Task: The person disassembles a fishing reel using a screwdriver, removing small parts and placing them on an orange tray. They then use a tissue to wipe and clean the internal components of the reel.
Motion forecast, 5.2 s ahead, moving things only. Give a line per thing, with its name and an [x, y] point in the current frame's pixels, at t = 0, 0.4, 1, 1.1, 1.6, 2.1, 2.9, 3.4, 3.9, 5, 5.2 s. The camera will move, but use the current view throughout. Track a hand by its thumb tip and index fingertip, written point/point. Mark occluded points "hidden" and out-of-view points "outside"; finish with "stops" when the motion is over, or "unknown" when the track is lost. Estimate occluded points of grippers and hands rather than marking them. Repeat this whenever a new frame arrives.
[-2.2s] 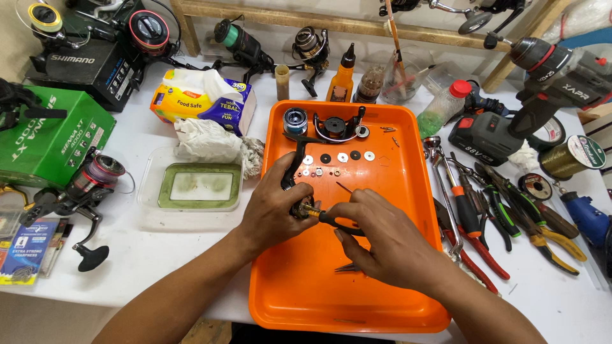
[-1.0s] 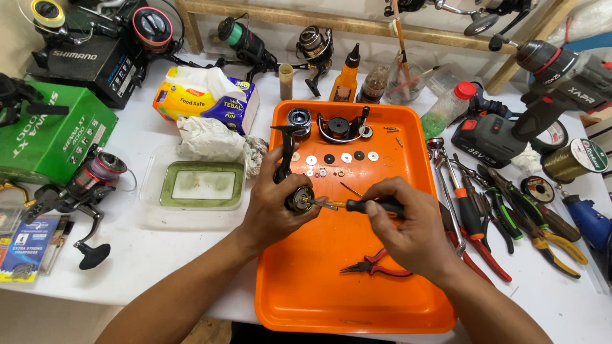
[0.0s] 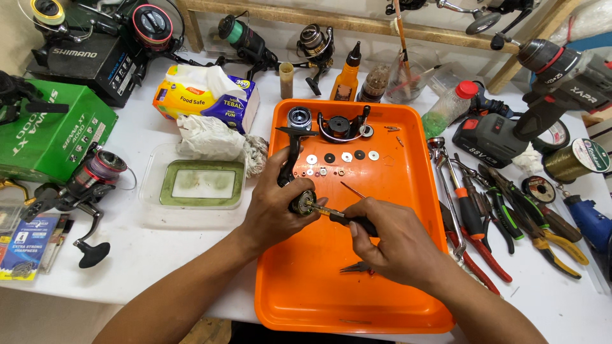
right hand: [354, 226]/[349, 217] [346, 227]/[352, 215] [354, 211]/[356, 210] [354, 214]/[354, 211] [353, 216]/[352, 203] [354, 210]/[355, 216] [353, 212]/[352, 213] [359, 202]/[345, 206] [347, 217]/[338, 197] [352, 212]/[344, 190] [360, 205]/[346, 194]

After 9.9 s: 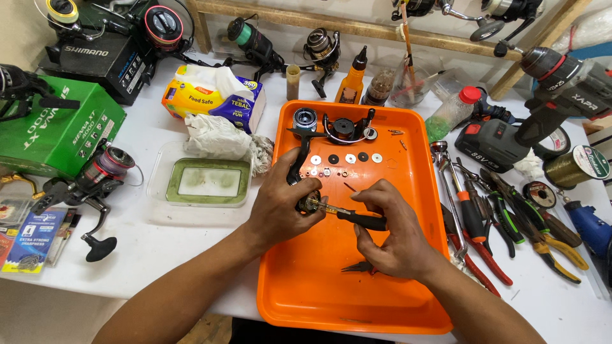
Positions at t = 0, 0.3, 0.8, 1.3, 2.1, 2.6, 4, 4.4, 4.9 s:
black and orange screwdriver: [356, 219] [356, 219] [355, 219] [369, 203] [362, 208] [361, 208] [359, 211] [359, 198] [359, 200]
right hand: [358, 221]/[352, 197] [355, 222]/[347, 198] [360, 222]/[350, 199] [371, 206]/[367, 196] [362, 209]/[356, 202] [364, 210]/[356, 205] [357, 207]/[347, 205] [363, 200]/[362, 184] [361, 203]/[363, 178]

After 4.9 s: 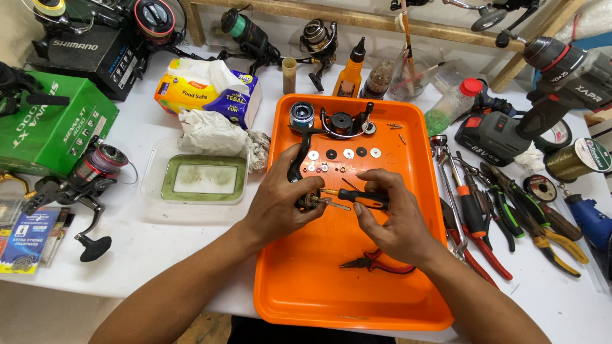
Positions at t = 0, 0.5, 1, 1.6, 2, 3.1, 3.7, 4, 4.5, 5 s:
black and orange screwdriver: [357, 197] [357, 197] [357, 195] [358, 197] [358, 198] [357, 198] [358, 199] [358, 202] [362, 210] [364, 213]
right hand: [359, 200]/[361, 175] [362, 200]/[362, 175] [359, 198]/[359, 177] [361, 199]/[361, 178] [362, 199]/[362, 177] [362, 197]/[358, 177] [358, 204]/[352, 180] [364, 196]/[346, 190] [357, 212]/[341, 195] [355, 212]/[337, 193]

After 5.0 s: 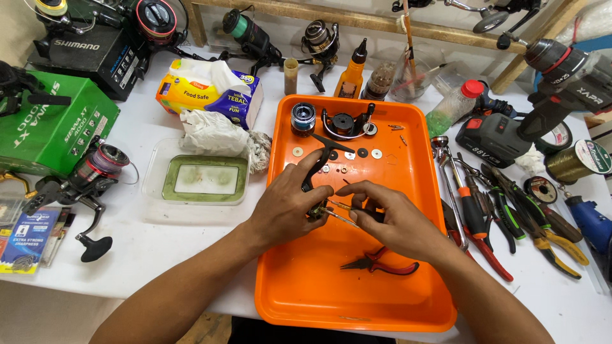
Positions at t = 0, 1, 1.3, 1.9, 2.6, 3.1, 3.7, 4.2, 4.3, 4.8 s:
black fishing reel body: [312, 194] [309, 192] [289, 171] [261, 155] [268, 158] [269, 157] [270, 156] [273, 160] stops
black and orange screwdriver: [365, 213] [366, 208] [376, 194] [306, 191] [304, 196] [299, 200] [306, 194] [305, 199] stops
left hand: [325, 207]/[331, 191] [328, 208]/[331, 184] [317, 184]/[307, 157] [291, 165]/[272, 141] [297, 166]/[280, 143] [297, 166]/[281, 142] [298, 165]/[282, 144] stops
right hand: [357, 212]/[339, 193] [358, 208]/[337, 198] [369, 192]/[349, 178] [297, 193]/[286, 189] [298, 201]/[296, 197] [295, 204]/[298, 208] [300, 201]/[297, 193] stops

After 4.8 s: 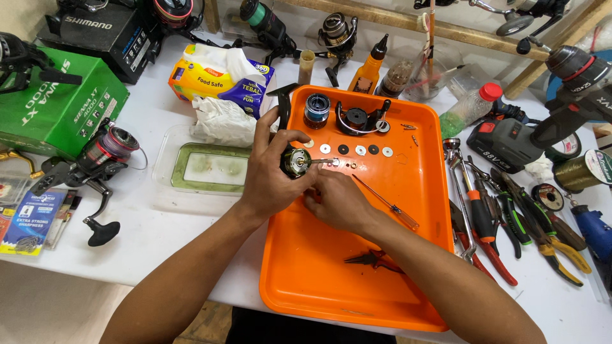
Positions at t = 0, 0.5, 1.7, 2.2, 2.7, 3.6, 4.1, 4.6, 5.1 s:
black fishing reel body: [293, 153] [293, 153] [298, 158] [299, 160] stops
black and orange screwdriver: [315, 194] [311, 196] [315, 195] [325, 184] [351, 167] [362, 190] [358, 188] stops
left hand: [319, 164]/[307, 140] [319, 165]/[307, 140] [323, 168]/[311, 145] [323, 172]/[313, 149] [323, 172]/[314, 150] [331, 173]/[320, 161] stops
right hand: [308, 198]/[307, 193] [300, 200]/[313, 198] [302, 196]/[316, 199] [320, 188]/[320, 190] [354, 178]/[349, 157] [354, 189]/[343, 186] [356, 194]/[349, 170] [355, 186]/[349, 167] [347, 193]/[343, 164]

